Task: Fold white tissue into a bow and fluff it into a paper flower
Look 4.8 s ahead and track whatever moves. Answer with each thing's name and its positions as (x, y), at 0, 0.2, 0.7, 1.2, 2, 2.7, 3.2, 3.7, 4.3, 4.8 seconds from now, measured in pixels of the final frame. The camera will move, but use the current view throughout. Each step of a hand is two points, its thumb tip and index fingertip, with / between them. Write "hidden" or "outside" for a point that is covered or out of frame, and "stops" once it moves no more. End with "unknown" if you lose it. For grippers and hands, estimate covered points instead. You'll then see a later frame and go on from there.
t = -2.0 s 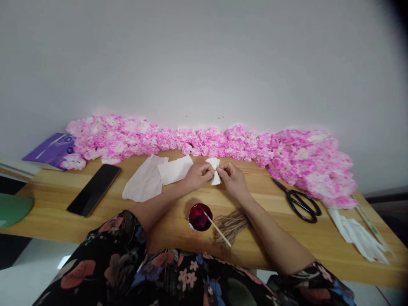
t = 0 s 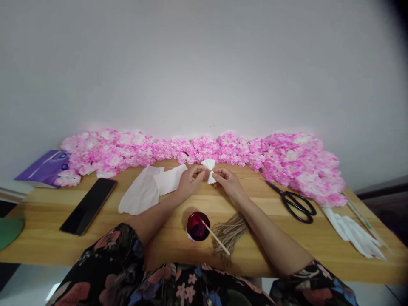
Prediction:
white pleated tissue bow: (210, 171) (210, 173) (206, 174) (205, 172) (206, 172) (206, 173) (206, 171) (207, 179) stops
right hand: (212, 174)/(212, 173) (213, 175)/(210, 174) (217, 170)/(214, 171) (234, 164)/(236, 157) (229, 164)/(229, 160) (225, 167)/(226, 161) (210, 178)/(209, 176) (220, 170)/(217, 168) (218, 173)/(215, 168) (218, 174)/(214, 169)

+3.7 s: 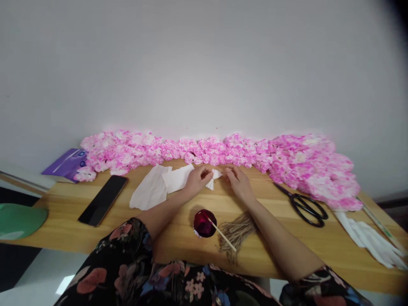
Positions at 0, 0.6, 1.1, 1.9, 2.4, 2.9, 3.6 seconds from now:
left hand: (213, 174)/(212, 175) (211, 172)/(211, 174) (211, 173)/(212, 174) (195, 158)/(198, 157) (192, 157)/(191, 159) (193, 156)/(193, 157) (193, 158)/(194, 156)
right hand: (227, 169)/(224, 168) (225, 173)/(221, 168) (224, 173)/(221, 169) (223, 225)/(209, 223) unknown

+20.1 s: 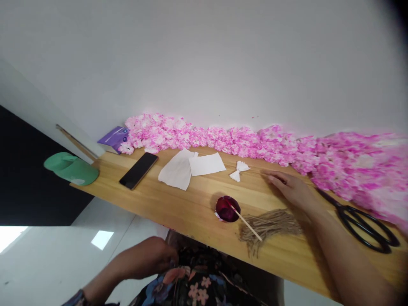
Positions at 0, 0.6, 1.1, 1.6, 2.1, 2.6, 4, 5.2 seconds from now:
white pleated tissue bow: (238, 171) (236, 175) (263, 184) (265, 179) stops
folded white tissue rectangle: (207, 164) (208, 166) (214, 174) (212, 175) (219, 171) stops
left hand: (171, 267)/(173, 274) (207, 165)/(213, 168) (213, 163)/(219, 159) (215, 182)/(215, 163) (224, 177)/(218, 159) (224, 179)/(225, 163) (225, 182)/(230, 173) unknown
right hand: (268, 177)/(262, 174) (243, 171)/(230, 165) (266, 181)/(254, 178) (221, 184)/(217, 166) (263, 172)/(252, 163) (272, 172)/(257, 165) (273, 177)/(262, 167) (268, 179)/(256, 174)

